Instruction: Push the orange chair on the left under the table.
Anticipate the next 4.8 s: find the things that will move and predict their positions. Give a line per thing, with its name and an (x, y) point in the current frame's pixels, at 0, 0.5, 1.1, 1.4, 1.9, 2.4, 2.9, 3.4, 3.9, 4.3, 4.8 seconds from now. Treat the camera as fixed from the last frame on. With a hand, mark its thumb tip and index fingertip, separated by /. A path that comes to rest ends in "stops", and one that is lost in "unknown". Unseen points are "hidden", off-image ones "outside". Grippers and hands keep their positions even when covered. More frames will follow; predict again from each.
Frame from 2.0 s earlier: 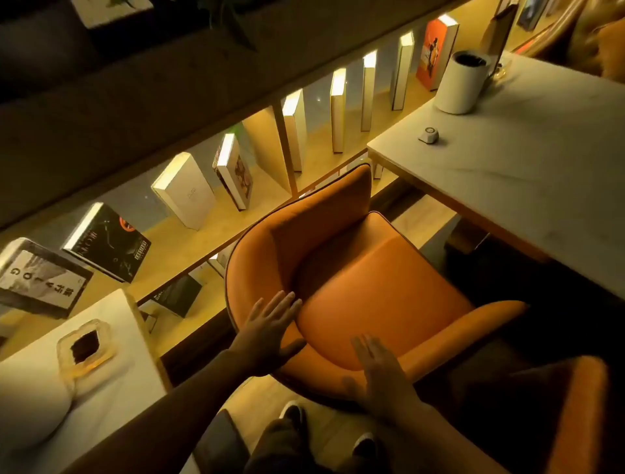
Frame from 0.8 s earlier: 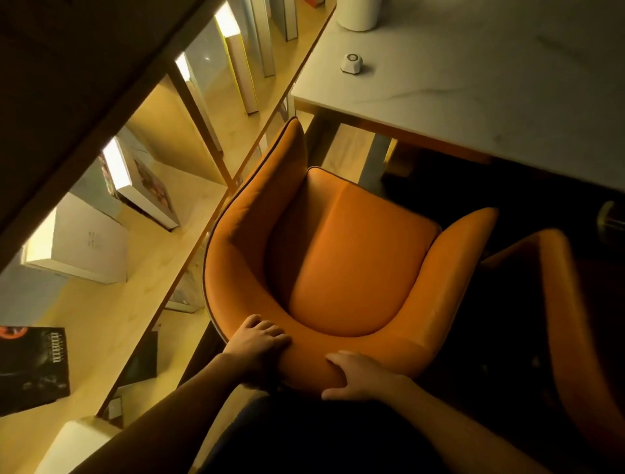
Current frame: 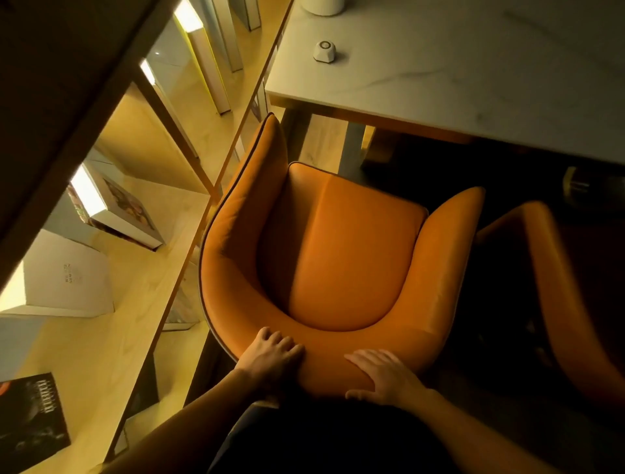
orange leather armchair: (334, 256) (332, 251) (329, 248) (320, 245) (321, 264) (321, 253) (319, 248) (329, 250) (338, 246) (335, 243) (336, 237)
left hand: (296, 372)/(303, 343) (296, 356)/(301, 334) (279, 362)/(298, 319) (280, 340)/(286, 329) (285, 373)/(282, 375) (292, 359)/(304, 340) (294, 351)/(308, 330) (295, 386)/(298, 353) (318, 363)/(327, 336) (315, 373)/(323, 352) (312, 369)/(324, 343)
right hand: (348, 391)/(345, 353) (352, 376)/(352, 340) (338, 383)/(327, 333) (349, 369)/(328, 325) (363, 374)/(334, 348) (344, 366)/(327, 345) (344, 364)/(329, 340) (347, 371)/(328, 340) (353, 383)/(339, 349) (344, 385)/(337, 345) (348, 375)/(340, 337)

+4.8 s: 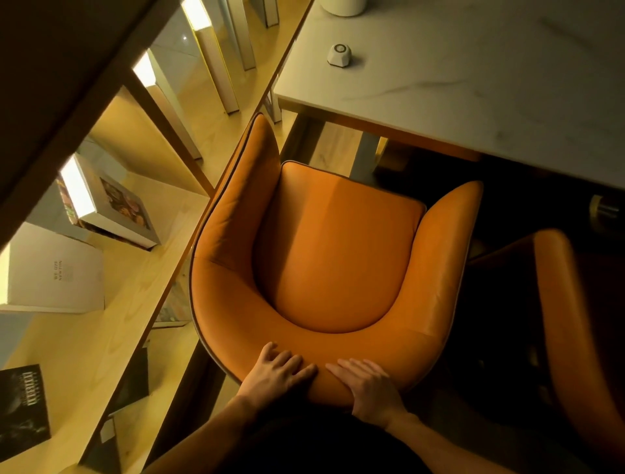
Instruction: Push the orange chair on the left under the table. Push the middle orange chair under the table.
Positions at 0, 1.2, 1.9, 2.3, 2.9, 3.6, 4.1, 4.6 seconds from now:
orange leather armchair: (330, 255) (340, 228) (341, 226) (343, 219) (342, 213) (342, 211) (336, 213) (365, 191)
left hand: (292, 391)/(308, 365) (314, 327)/(328, 302) (314, 336)/(331, 298) (320, 314)/(335, 283) (323, 300)/(337, 273) (322, 306)/(336, 274) (356, 328)/(350, 280) (460, 353)/(461, 311)
right hand: (327, 404)/(325, 360) (353, 345)/(340, 299) (353, 340)/(341, 298) (354, 325)/(345, 287) (358, 317)/(347, 279) (357, 314)/(346, 274) (396, 326)/(392, 286) (490, 347)/(506, 311)

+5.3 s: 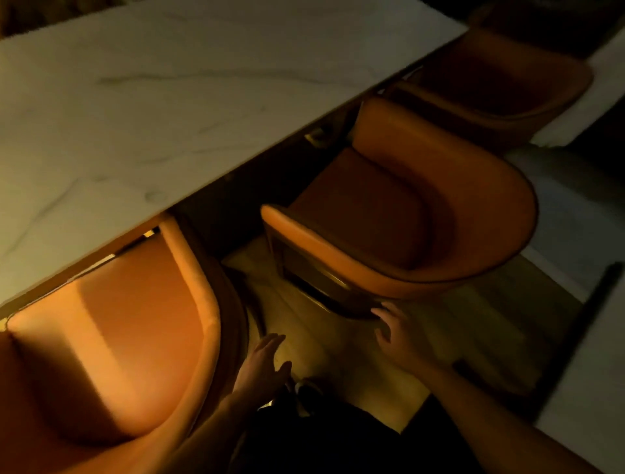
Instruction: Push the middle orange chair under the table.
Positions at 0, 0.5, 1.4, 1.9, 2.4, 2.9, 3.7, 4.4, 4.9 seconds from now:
orange leather armchair: (391, 215) (391, 215) (376, 221) (377, 225) (379, 223) (385, 225) (388, 222) (385, 260) (381, 261)
left hand: (291, 359)/(284, 330) (324, 323)/(319, 300) (401, 280)/(399, 255) (378, 287)/(390, 259) (353, 270)/(361, 243) (354, 273)/(361, 245) (349, 272)/(353, 261) (338, 307)/(346, 289) (337, 314)/(348, 294)
right hand: (375, 329)/(372, 308) (433, 326)/(437, 299) (473, 281)/(468, 247) (475, 276)/(469, 243) (474, 281)/(469, 245) (408, 291)/(414, 264) (401, 301)/(413, 277) (392, 345)/(402, 318) (392, 350)/(401, 319)

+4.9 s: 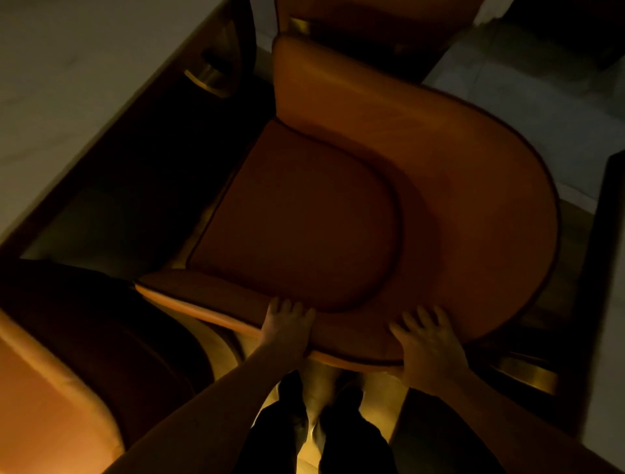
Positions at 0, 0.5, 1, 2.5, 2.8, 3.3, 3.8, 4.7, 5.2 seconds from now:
orange leather armchair: (342, 220) (342, 230) (341, 234) (334, 230) (331, 234) (318, 268) (318, 266) (313, 263) (319, 261)
left hand: (303, 342)/(309, 306) (303, 345)/(303, 326) (299, 348)/(304, 326) (290, 350)/(299, 316) (288, 351)/(296, 334) (246, 388)/(272, 360) (249, 407)/(266, 352) (255, 385)/(269, 348) (275, 433)/(289, 363)
right hand: (388, 366)/(387, 316) (381, 370)/(387, 322) (378, 380)/(383, 330) (401, 376)/(385, 328) (411, 371)/(388, 342) (363, 432)/(349, 392) (364, 436)/(345, 383) (389, 434)/(372, 376) (481, 462)/(452, 380)

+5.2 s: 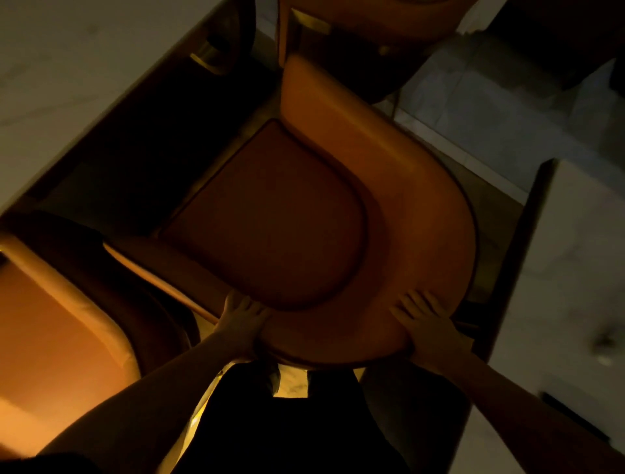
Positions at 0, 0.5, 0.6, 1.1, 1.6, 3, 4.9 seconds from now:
orange leather armchair: (303, 227) (316, 226) (316, 226) (318, 220) (302, 206) (291, 208) hidden
left hand: (257, 360)/(271, 308) (358, 374)/(351, 325) (366, 373)/(356, 321) (363, 361)/(362, 318) (334, 339)/(330, 305) (355, 325)/(339, 285) unknown
right hand: (412, 379)/(400, 324) (419, 365)/(406, 316) (416, 362)/(406, 318) (397, 363)/(396, 323) (371, 345)/(368, 306) (408, 283)/(376, 250) unknown

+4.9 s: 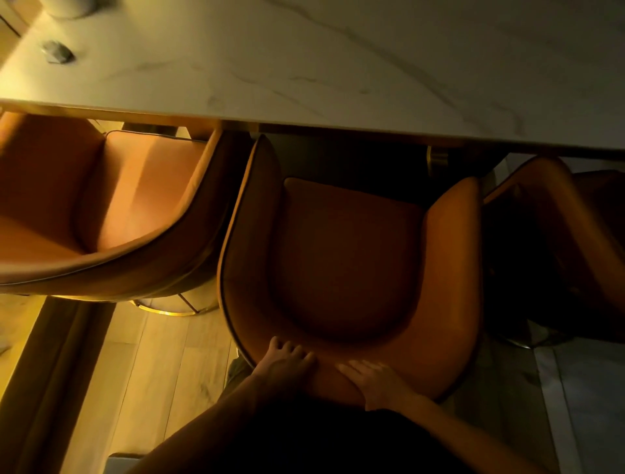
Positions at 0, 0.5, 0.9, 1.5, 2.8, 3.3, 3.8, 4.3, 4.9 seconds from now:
orange leather armchair: hidden hidden hidden (340, 252) (345, 232) (349, 250) (347, 262) (346, 257) (345, 255)

